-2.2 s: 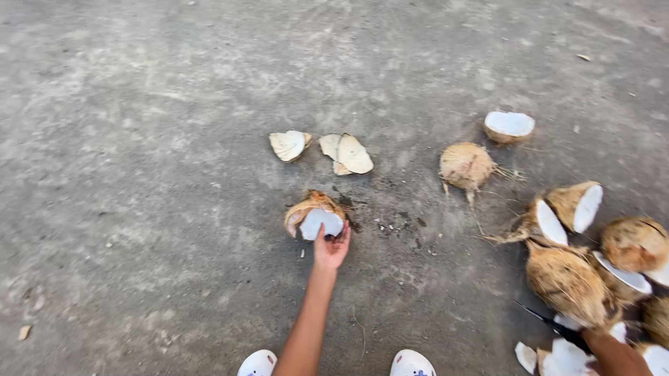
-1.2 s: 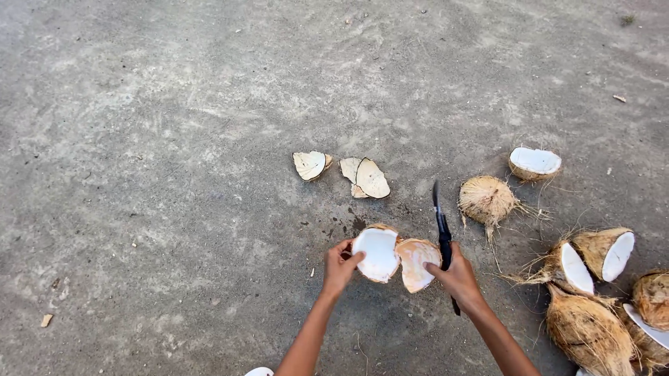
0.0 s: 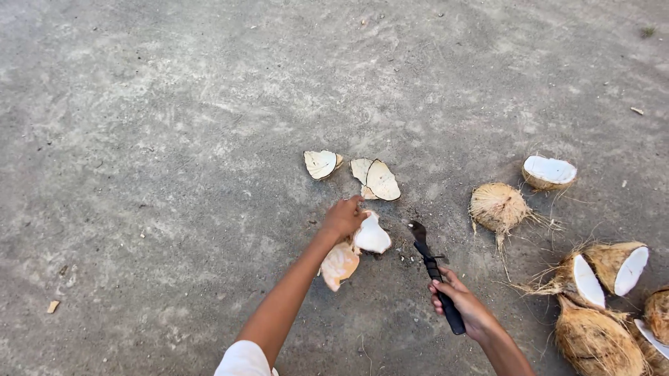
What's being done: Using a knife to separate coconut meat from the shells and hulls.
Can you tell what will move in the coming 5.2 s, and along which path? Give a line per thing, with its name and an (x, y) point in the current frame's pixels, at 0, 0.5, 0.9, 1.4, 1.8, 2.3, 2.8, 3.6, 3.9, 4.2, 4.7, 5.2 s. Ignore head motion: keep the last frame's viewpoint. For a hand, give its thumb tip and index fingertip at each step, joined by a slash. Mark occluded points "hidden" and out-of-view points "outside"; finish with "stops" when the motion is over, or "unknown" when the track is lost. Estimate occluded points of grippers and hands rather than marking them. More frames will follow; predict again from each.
black-handled curved knife: (435, 276) (430, 288) (426, 289) (417, 277) (418, 277) (415, 276) (414, 273) (356, 291) (357, 287) (356, 286) (355, 285) (355, 279)
cracked coconut piece with attached empty shell flap: (358, 242) (360, 242) (364, 225) (365, 224) (365, 225) (366, 224) (367, 228) (335, 221) stops
left hand: (369, 216)/(362, 200) (361, 237)/(358, 204) (364, 231)/(357, 198) (364, 229)/(355, 196) (365, 229)/(355, 198) (365, 228)/(355, 198) (365, 228)/(362, 202) (334, 219)/(342, 190) (332, 222)/(338, 194) (332, 223)/(336, 193) (333, 223)/(336, 192) (329, 227)/(337, 200)
right hand: (436, 282)/(434, 269) (433, 293)/(428, 283) (427, 295)/(425, 287) (417, 282)/(415, 272) (420, 282)/(416, 276) (418, 281)/(415, 271) (411, 275)/(413, 276) (353, 284)/(347, 283) (353, 281)/(349, 283) (352, 281)/(348, 279) (351, 279)/(348, 282) (352, 273)/(349, 276)

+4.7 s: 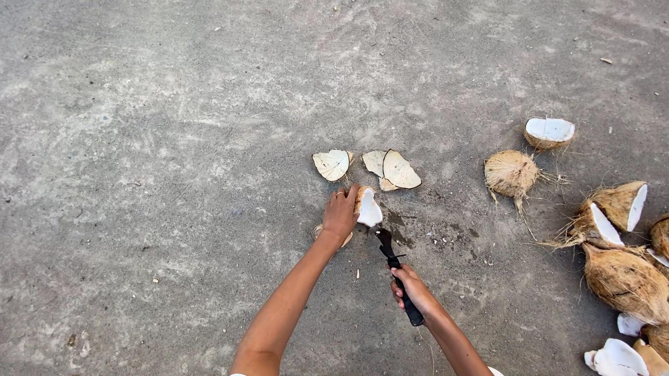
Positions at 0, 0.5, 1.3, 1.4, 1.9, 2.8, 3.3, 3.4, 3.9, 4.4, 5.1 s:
black-handled curved knife: (397, 273) (395, 267) (408, 271) (412, 277) (394, 279) (392, 260) (413, 254) (413, 254) (380, 295) (389, 322) (399, 307)
cracked coconut piece with attached empty shell flap: (356, 213) (358, 214) (359, 223) (360, 223) (356, 228) (355, 247) (359, 251) (360, 250) (352, 229) (358, 223) (369, 234)
left hand: (358, 217)/(356, 185) (354, 221)/(357, 193) (358, 213)/(351, 189) (359, 217)/(355, 191) (369, 218)/(365, 199) (356, 218)/(352, 215) (368, 214)/(361, 221) (369, 212)/(360, 224) (344, 197)/(335, 184) (346, 243)/(333, 222) (340, 227)/(348, 213)
right hand: (393, 268)/(387, 272) (391, 262)/(387, 266) (401, 265)/(398, 264) (403, 273)/(403, 273) (386, 272)/(384, 274) (392, 276)/(401, 262) (414, 269)/(418, 260) (416, 268)/(420, 261) (379, 286)/(364, 291) (389, 306)/(370, 310) (392, 300)/(391, 297)

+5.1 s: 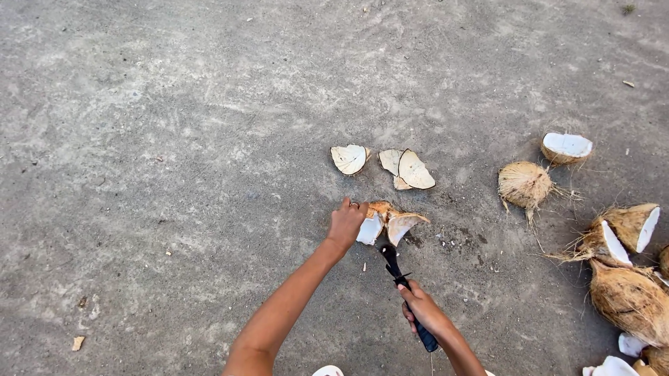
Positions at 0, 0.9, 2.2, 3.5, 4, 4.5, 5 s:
black-handled curved knife: (407, 294) (402, 283) (410, 266) (412, 239) (413, 210) (407, 246) (407, 249)
left hand: (355, 214)/(364, 202) (363, 217)/(370, 207) (348, 224)/(353, 209) (351, 225)/(355, 208) stops
right hand: (401, 286)/(399, 284) (395, 274)/(392, 280) (401, 262)/(408, 263) (414, 245)/(422, 241) (403, 219)/(408, 210) (409, 257)/(416, 259) (408, 256)/(415, 257)

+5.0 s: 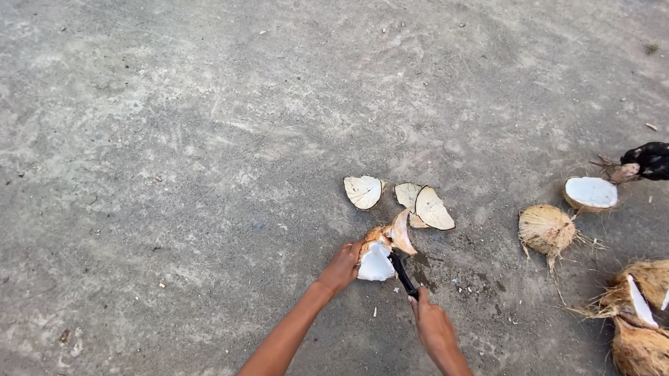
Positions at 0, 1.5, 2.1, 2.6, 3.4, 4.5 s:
black-handled curved knife: (412, 290) (413, 305) (416, 312) (402, 307) (408, 299) (404, 323)
right hand: (413, 299)/(421, 299) (407, 303)/(413, 299) (407, 308)/(414, 307) (401, 308)/(401, 313) (409, 308)/(414, 311) (398, 329)/(402, 329)

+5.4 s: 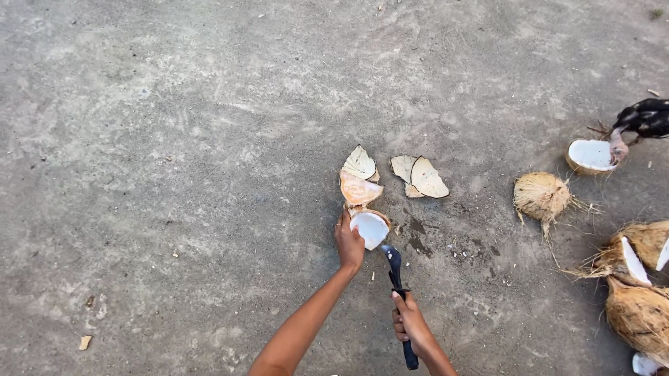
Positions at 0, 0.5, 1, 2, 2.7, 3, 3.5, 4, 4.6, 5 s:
black-handled curved knife: (399, 303) (397, 305) (401, 307) (396, 290) (402, 301) (404, 296) (409, 295) (401, 292) (403, 286) (409, 267)
right hand: (395, 296)/(394, 301) (391, 292)/(386, 299) (394, 292)/(388, 298) (390, 283)/(386, 294) (395, 288)/(398, 298) (397, 287)/(401, 295) (399, 284)/(403, 288) (389, 278)/(394, 286) (393, 276)/(395, 277) (403, 269)/(407, 261)

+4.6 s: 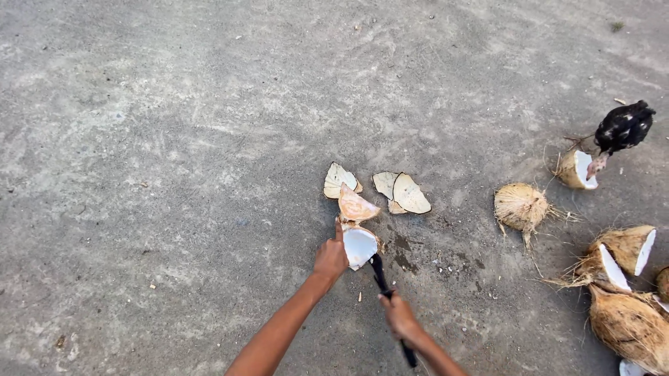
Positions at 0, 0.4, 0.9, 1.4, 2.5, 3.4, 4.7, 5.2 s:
black-handled curved knife: (390, 306) (396, 286) (387, 293) (395, 249) (394, 255) (419, 251) (456, 271) (445, 278)
cracked coconut piece with attached empty shell flap: (359, 231) (351, 234) (350, 231) (349, 227) (351, 228) (393, 240) (410, 272) (408, 266)
left hand: (339, 253)/(332, 222) (340, 248)/(328, 226) (342, 247)/(333, 237) (340, 245)/(332, 242) (341, 247)/(328, 226) (369, 253)/(364, 242) (389, 249)/(402, 232) (393, 248)/(374, 229)
right hand: (380, 297)/(382, 297) (389, 289)/(393, 280) (378, 287)/(379, 289) (397, 258)/(403, 258) (396, 263)/(401, 258) (424, 260)/(429, 253) (458, 279)/(467, 275) (447, 287)/(452, 288)

